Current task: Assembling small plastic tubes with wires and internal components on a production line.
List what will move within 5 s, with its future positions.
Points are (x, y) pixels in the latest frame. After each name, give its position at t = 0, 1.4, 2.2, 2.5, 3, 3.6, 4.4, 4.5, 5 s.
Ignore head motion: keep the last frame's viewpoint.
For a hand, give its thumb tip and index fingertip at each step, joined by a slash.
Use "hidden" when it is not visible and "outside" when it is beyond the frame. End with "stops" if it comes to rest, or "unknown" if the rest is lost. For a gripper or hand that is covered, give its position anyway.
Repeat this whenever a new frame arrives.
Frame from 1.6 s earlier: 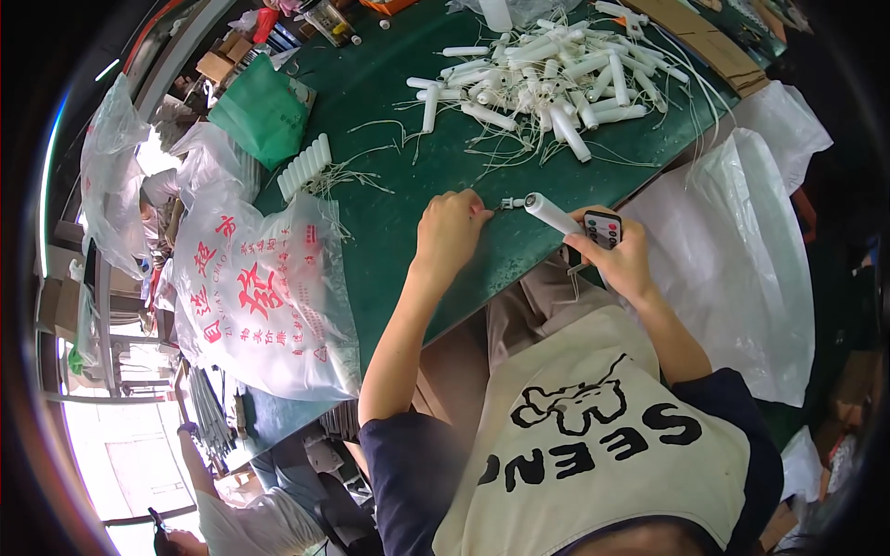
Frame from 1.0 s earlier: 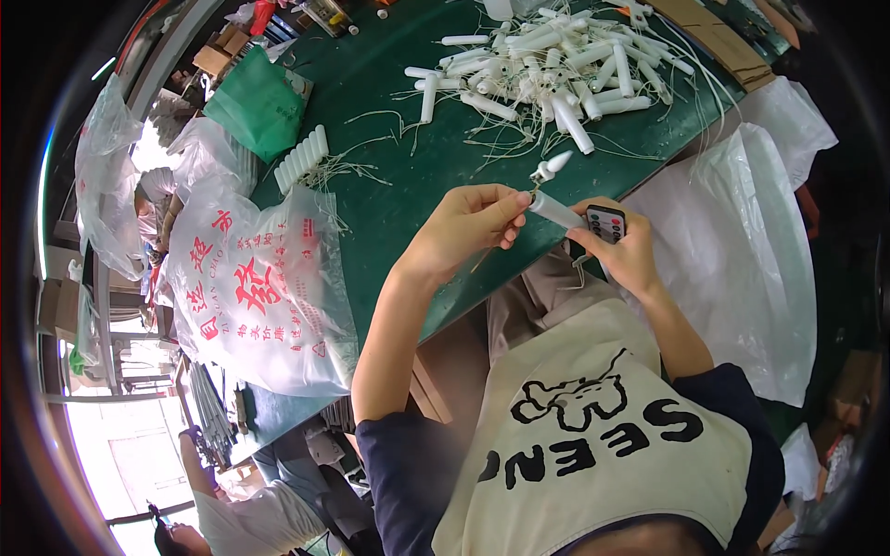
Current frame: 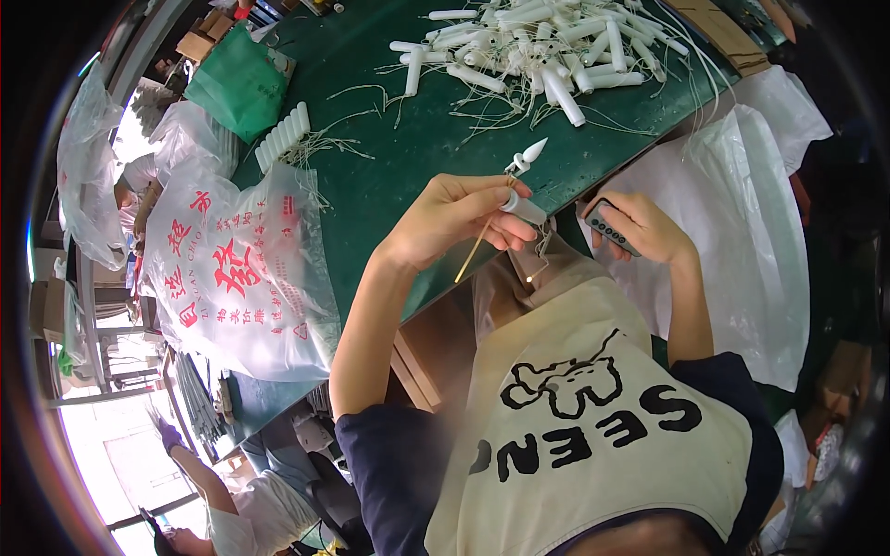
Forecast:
small remote control: (613, 228) (567, 188) (582, 163) (575, 154) (561, 159) (607, 150) (606, 158) stops
thin brass rod with white flame tip: (498, 210) hidden hidden hidden (465, 204) stops
white plastic tube with wires: (524, 210) (511, 178) (519, 149) (511, 144) (434, 120) (304, 113) stops
white plastic tube with wires: (413, 74) (413, 74) (413, 74) (413, 74) (413, 74) (413, 74) (413, 74) (413, 74) (328, 29)
pair of yellow batteries: hidden hidden (485, 169) (482, 174) (413, 155) hidden hidden hidden hidden
left hand: (507, 186)/(525, 196) (489, 126)/(528, 163) (482, 126)/(511, 170) (476, 126)/(502, 169) (447, 131)/(450, 131) (314, 112)/(294, 125) (351, 86)/(330, 100) (399, 79)/(376, 90) (348, 38)/(350, 54)
right hand: (603, 205)/(588, 215) (565, 176)/(554, 155) (572, 144)/(559, 123) (559, 143)/(548, 119) (522, 164)/(526, 134) (583, 140)/(575, 135) (582, 148)/(573, 143) stops

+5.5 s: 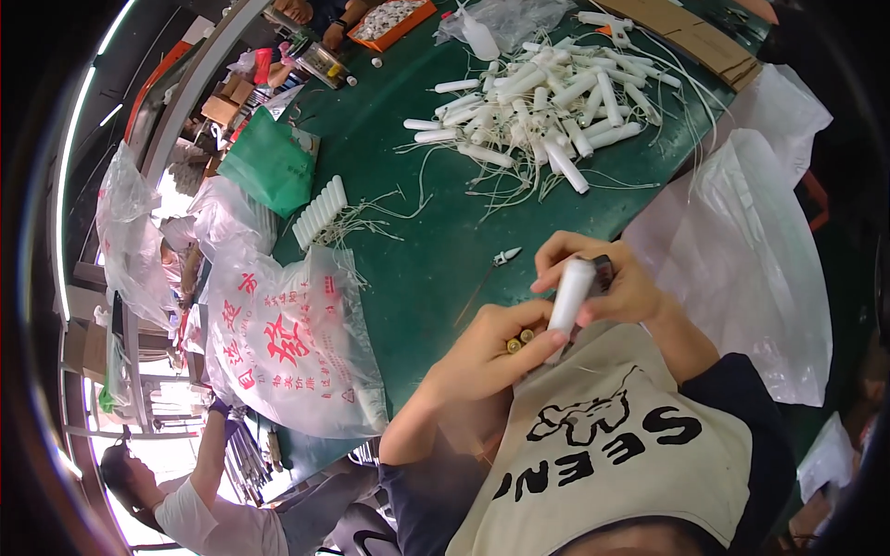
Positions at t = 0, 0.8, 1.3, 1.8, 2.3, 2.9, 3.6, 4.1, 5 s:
small remote control: (599, 274) (566, 284) (566, 287) (565, 283) (581, 269) (581, 273) (582, 281) (626, 265) (597, 275)
thin brass rod with white flame tip: (485, 279) (485, 279) (485, 279) (485, 279) (485, 279) (490, 254) (535, 290) (528, 294) (540, 277)
white plastic tube with wires: (569, 302) (532, 291) (525, 286) (535, 285) (549, 268) (549, 271) (553, 286) (546, 291) (566, 280)
pair of yellow batteries: (520, 341) (499, 256) hidden hidden hidden hidden hidden hidden hidden
left hand: (561, 340)/(562, 328) (516, 252)/(501, 215) (540, 271)/(513, 215) (505, 254)/(522, 216) (486, 269)/(472, 260) (477, 265)/(475, 266) (540, 273)/(556, 273) (533, 279)/(546, 276) (540, 267)/(554, 263)
right hand: (581, 325)/(551, 290) (536, 315)/(543, 276) (536, 304)/(545, 273) (538, 304)/(549, 271) (549, 288)/(561, 261) (550, 289)/(562, 262) (556, 299)/(562, 268) (620, 244)/(604, 247) (577, 293)/(575, 265)

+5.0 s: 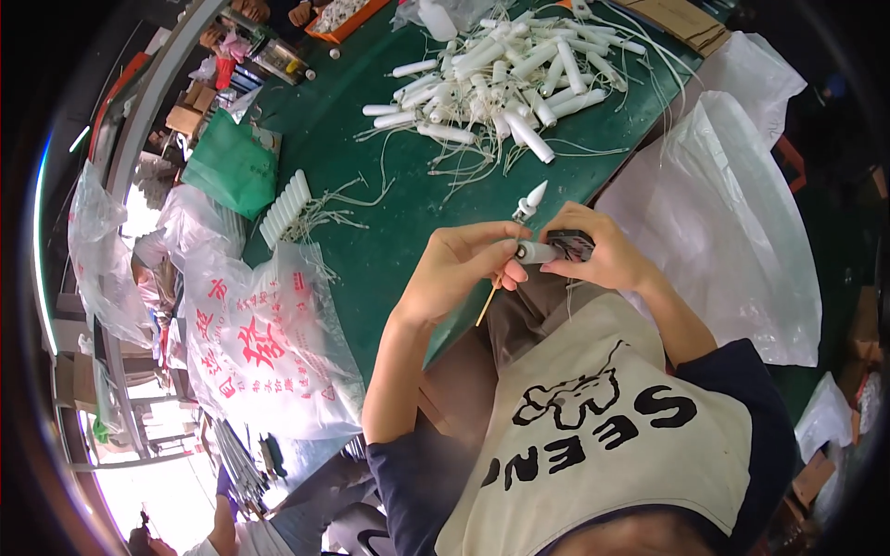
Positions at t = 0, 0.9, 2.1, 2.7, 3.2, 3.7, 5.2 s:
small remote control: (570, 246) (580, 228) (541, 237) (603, 186) (590, 190) (587, 200) (589, 220)
thin brass rod with white flame tip: (509, 252) hidden (486, 216) stops
white plastic tube with wires: (537, 253) (546, 218) (483, 231) (299, 173) (310, 186) (306, 189) (307, 181)
white plastic tube with wires: (395, 120) (395, 120) (395, 120) (395, 120) (395, 120) (395, 120) (364, 101)
pair of yellow batteries: hidden hidden (447, 248) (278, 172) hidden hidden hidden
left hand: (508, 242)/(523, 236) (517, 171)/(545, 192) (484, 240)/(479, 223) (300, 162)/(286, 183) (314, 176)/(299, 185) (310, 159)/(300, 168) (361, 95)/(333, 112)
right hand: (550, 266)/(545, 237) (579, 219)/(576, 198) (512, 247)/(506, 222) (570, 187)/(566, 183) (562, 191)/(559, 188) (562, 201)/(558, 197) (562, 227)/(561, 222)

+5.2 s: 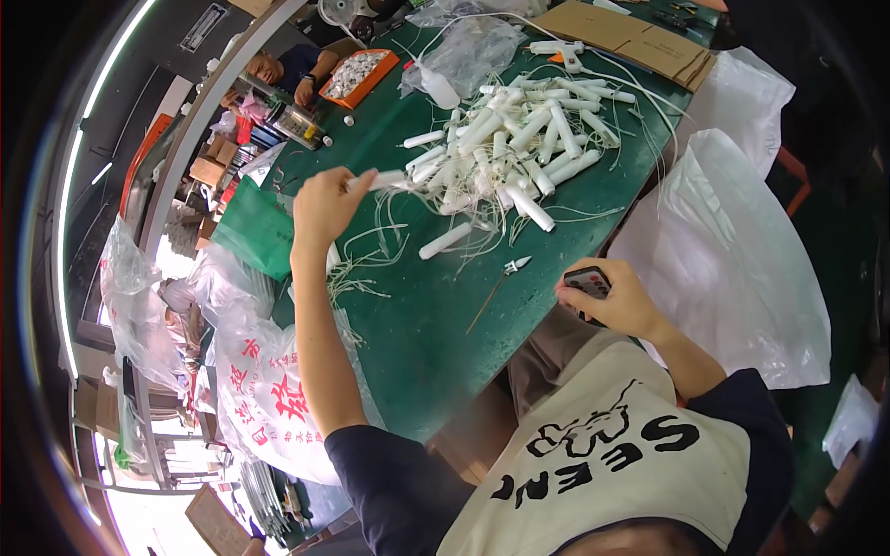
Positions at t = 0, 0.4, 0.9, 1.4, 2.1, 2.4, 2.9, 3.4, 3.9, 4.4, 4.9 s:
small remote control: (587, 284) (585, 288) (592, 285) (635, 243) (660, 315) (605, 327) (580, 328) (550, 330) (551, 331) (555, 326) (557, 327)
white plastic tube with wires: (378, 181) (337, 150) (266, 114) (431, 231) (682, 331) (578, 354) (548, 342) (508, 332) (508, 333) (512, 328) (518, 327)
white plastic tube with wires: (445, 240) (445, 240) (445, 240) (445, 240) (440, 249) (439, 214) hidden hidden hidden hidden hidden
pair of yellow batteries: hidden (291, 170) (215, 155) hidden hidden hidden hidden (464, 331) hidden hidden hidden
left hand: (375, 175)/(351, 190) (310, 135)/(316, 162) (227, 108)/(247, 124) (398, 196)/(393, 225) (439, 258)/(420, 252) (451, 216)/(433, 209) (426, 246)/(404, 241) (440, 312)/(447, 286) (468, 314)/(465, 256) (471, 294)/(449, 242) (501, 301)/(491, 260)
right hand: (561, 293)/(562, 287) (561, 296)/(561, 291) (565, 292)/(565, 287) (595, 248)/(591, 246) (688, 369)/(654, 365) (603, 370)/(590, 348) (568, 365)/(559, 348) (530, 357)/(526, 332) (533, 352)/(529, 325) stops

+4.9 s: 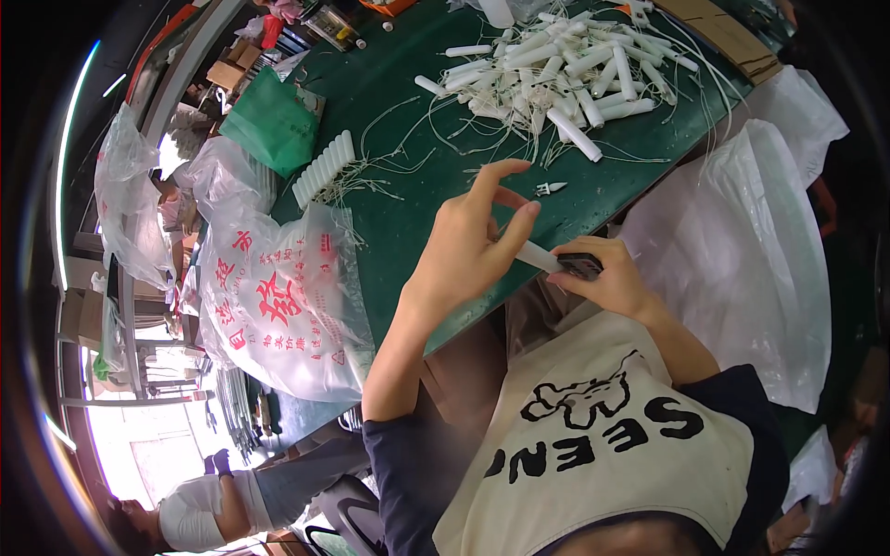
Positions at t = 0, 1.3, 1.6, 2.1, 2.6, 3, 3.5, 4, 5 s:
small remote control: (580, 264) (604, 255) (602, 257) (600, 262) (599, 268) (643, 242) (661, 242) (598, 261) (578, 230)
thin brass rod with white flame tip: (533, 200) (542, 204) (559, 220) (559, 242) (544, 245) (553, 259) (550, 270) (554, 245) hidden
white plastic tube with wires: (537, 256) (562, 236) (563, 243) (561, 252) (559, 257) (563, 271) (559, 273) (565, 257) (550, 217)
left hand: (533, 217)/(530, 171) (524, 208)/(522, 220) (540, 224)/(542, 225) (550, 241)/(565, 238) (547, 242)/(569, 251) (553, 261)/(568, 268) (552, 266)/(566, 272) (552, 244)/(572, 250) (532, 157)/(559, 185)
right hand: (553, 280)/(554, 252) (575, 262)/(579, 239) (574, 265)/(578, 240) (571, 275)/(573, 245) (572, 280)/(573, 250) (634, 217)/(625, 208) (657, 219)/(648, 234) (577, 276)/(573, 243) (584, 226)/(575, 194)

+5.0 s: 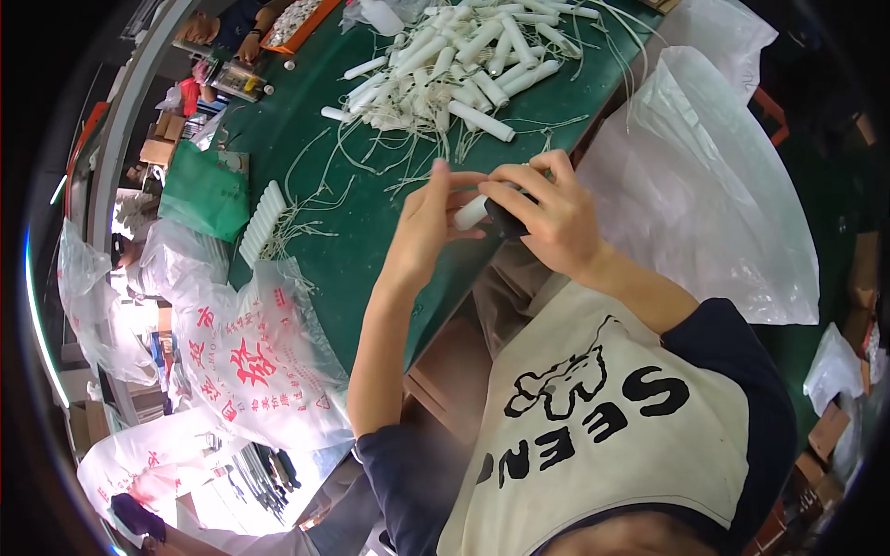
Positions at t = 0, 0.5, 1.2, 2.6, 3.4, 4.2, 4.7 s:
small remote control: (506, 217) (528, 194) (515, 218) (555, 155) (558, 161) (559, 171) (561, 169)
white plastic tube with wires: (473, 213) (492, 192) (469, 210) (282, 190) (278, 182) hidden hidden
white plastic tube with wires: (421, 57) (421, 57) (421, 57) (421, 57) (424, 55) (162, 29) (340, 36)
pair of yellow batteries: hidden (469, 212) (435, 222) hidden hidden (182, 71) hidden
left hand: (439, 158)/(478, 176) (459, 172)/(491, 203) (472, 216)/(470, 197) (287, 186)/(269, 195) (425, 69)/(405, 67) (184, 29)/(204, 22) (341, 46)/(332, 56)
right hand: (513, 211)/(491, 183) (527, 188)/(509, 163) (487, 227)/(492, 180) (529, 159)/(528, 136) (534, 158)/(534, 143) (537, 165)/(539, 154) (540, 167)/(544, 156)

